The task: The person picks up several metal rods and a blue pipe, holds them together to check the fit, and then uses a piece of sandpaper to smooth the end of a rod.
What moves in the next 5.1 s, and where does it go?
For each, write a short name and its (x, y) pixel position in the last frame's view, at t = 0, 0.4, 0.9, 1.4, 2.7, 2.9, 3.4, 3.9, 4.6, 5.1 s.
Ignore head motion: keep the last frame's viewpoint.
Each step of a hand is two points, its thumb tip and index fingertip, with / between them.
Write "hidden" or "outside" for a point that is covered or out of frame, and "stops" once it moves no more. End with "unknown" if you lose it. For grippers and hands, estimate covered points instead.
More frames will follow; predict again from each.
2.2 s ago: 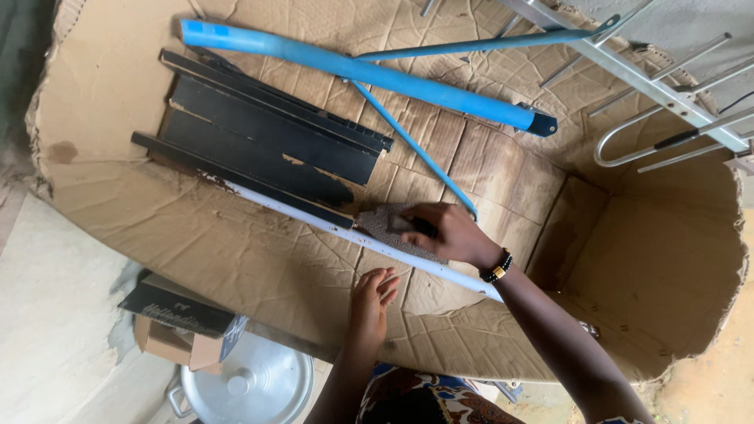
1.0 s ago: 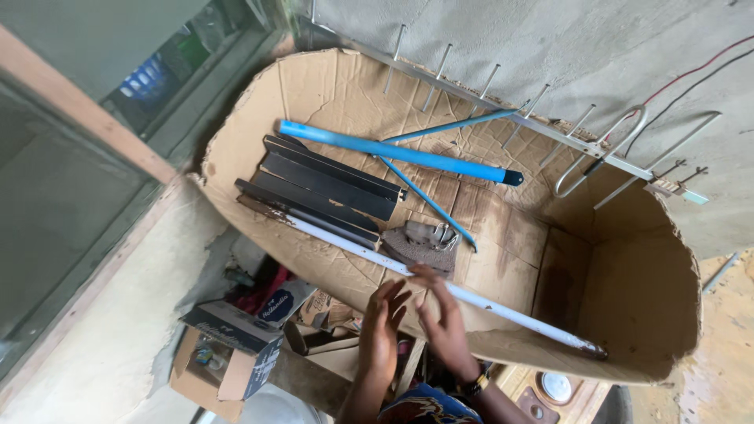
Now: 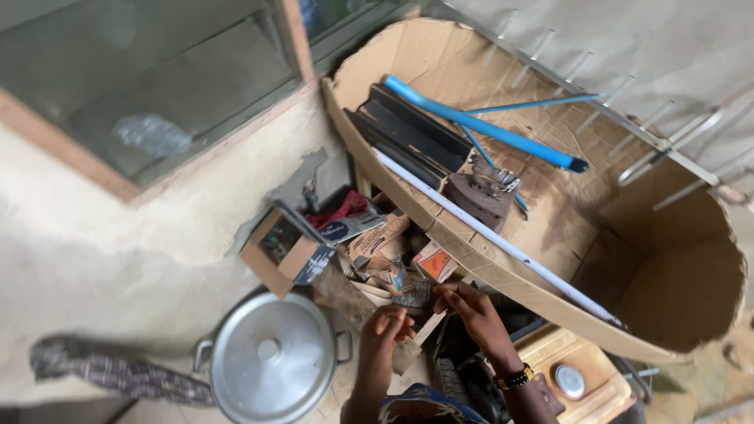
left hand: (403, 313)/(408, 314) (376, 407)/(389, 403) outside outside unknown
right hand: (450, 292)/(436, 292) (430, 359)/(416, 363) outside outside outside outside outside outside outside outside

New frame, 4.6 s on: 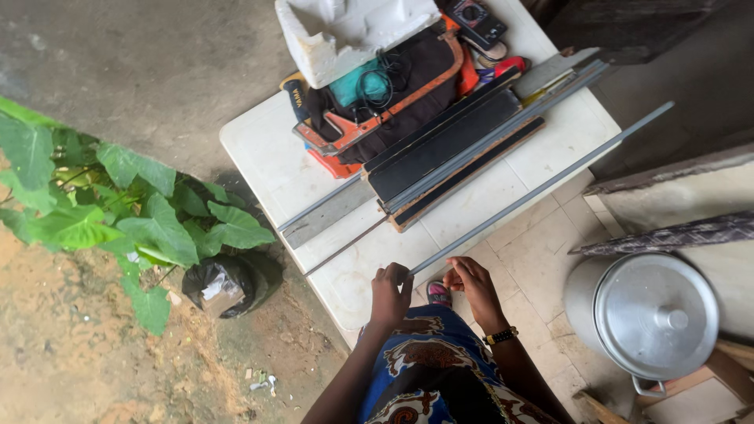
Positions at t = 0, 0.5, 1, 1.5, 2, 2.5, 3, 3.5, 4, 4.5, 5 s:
thin grey metal rod: (536, 192) (661, 186) outside outside outside outside outside outside outside outside outside
left hand: (410, 277)/(406, 275) (468, 296)/(464, 302) (585, 409)/(577, 423) outside outside outside outside outside outside outside outside
right hand: (457, 263)/(446, 264) (490, 290)/(485, 281) outside/(596, 409) outside outside outside outside outside outside outside outside

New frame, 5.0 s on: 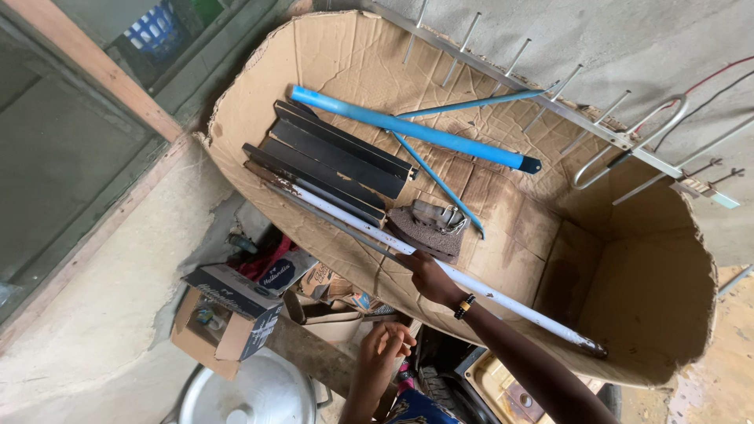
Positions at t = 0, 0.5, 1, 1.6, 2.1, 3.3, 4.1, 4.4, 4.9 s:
thin grey metal rod: (368, 243) (347, 229) (352, 228) (360, 235) (360, 235) hidden hidden hidden hidden
left hand: (401, 331)/(408, 335) (400, 323)/(407, 327) (409, 321)/(416, 327) (392, 333)/(400, 334) (368, 389)/(378, 390) outside outside outside outside
right hand: (418, 274)/(397, 252) (397, 260)/(377, 244) (435, 289)/(422, 278) (435, 309)/(423, 311) (426, 387)/(411, 388) outside outside outside outside

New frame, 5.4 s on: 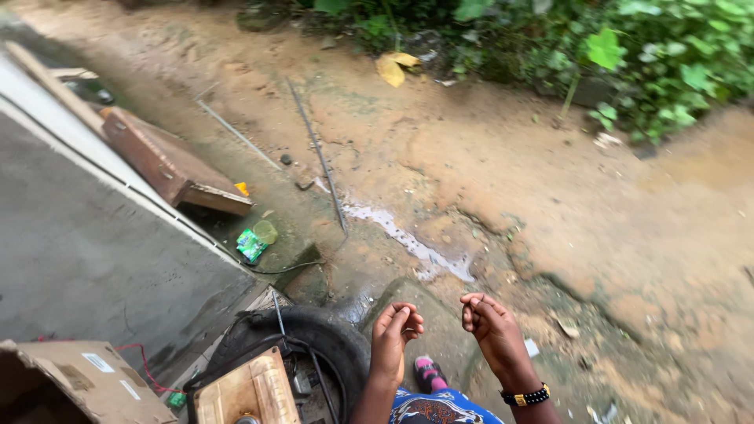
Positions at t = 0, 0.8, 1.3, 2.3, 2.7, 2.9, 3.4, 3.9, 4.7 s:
left hand: (404, 309)/(411, 309) (375, 220)/(381, 220) (347, 178)/(352, 176) (318, 127)/(322, 126) (289, 93)/(293, 93) (285, 90)/(288, 89) (273, 53)/(276, 53) (232, 15)/(235, 15) outside
right hand: (476, 300)/(463, 300) (419, 200)/(411, 204) (391, 160)/(384, 163) (357, 104)/(352, 106) (316, 79)/(312, 81) (317, 69)/(313, 71) (295, 30)/(293, 32) (258, 7)/(256, 9) outside

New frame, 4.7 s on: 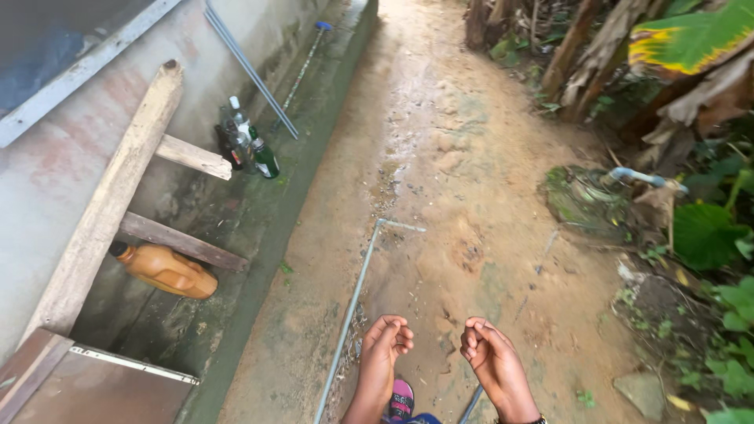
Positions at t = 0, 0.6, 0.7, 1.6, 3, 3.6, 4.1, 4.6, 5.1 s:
thin grey metal rod: (253, 71) (253, 71) (253, 71) (253, 71) (253, 71) (249, 76) (256, 62) (252, 49) (266, 107)
left hand: (395, 323)/(403, 324) (396, 194)/(402, 196) (390, 173)/(395, 174) (357, 75)/(361, 72) (256, 20)/(260, 19) (264, 20)/(266, 19) (264, 16)/(267, 13) (268, 23)/(260, 27) (265, 49)/(261, 52)
right hand: (481, 325)/(470, 325) (458, 198)/(450, 199) (451, 178)/(443, 179) (388, 55)/(384, 59) (268, 17)/(266, 21) (242, 44)/(236, 43) (248, 28)/(245, 31) outside/(244, 1) (264, 29)/(255, 34)

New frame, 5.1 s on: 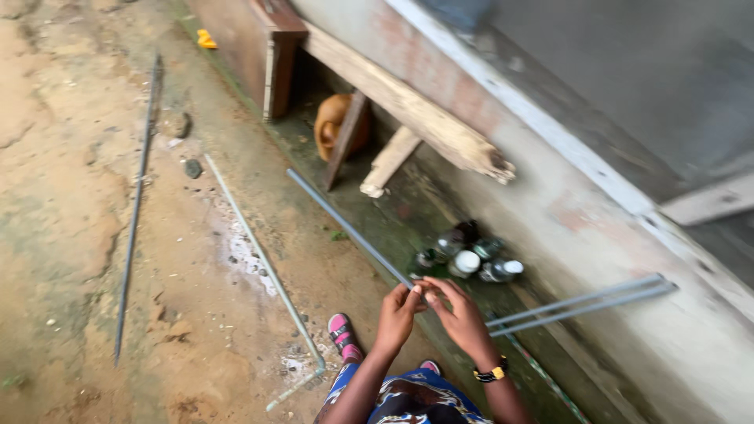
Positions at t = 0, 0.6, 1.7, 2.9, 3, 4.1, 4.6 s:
thin grey metal rod: (379, 257) (250, 258) (75, 174) outside outside outside outside
left hand: (419, 289)/(427, 284) (241, 257)/(248, 249) (51, 145)/(55, 143) outside outside outside outside
right hand: (428, 298)/(426, 276) (259, 260)/(260, 251) (61, 127)/(66, 119) outside outside outside outside

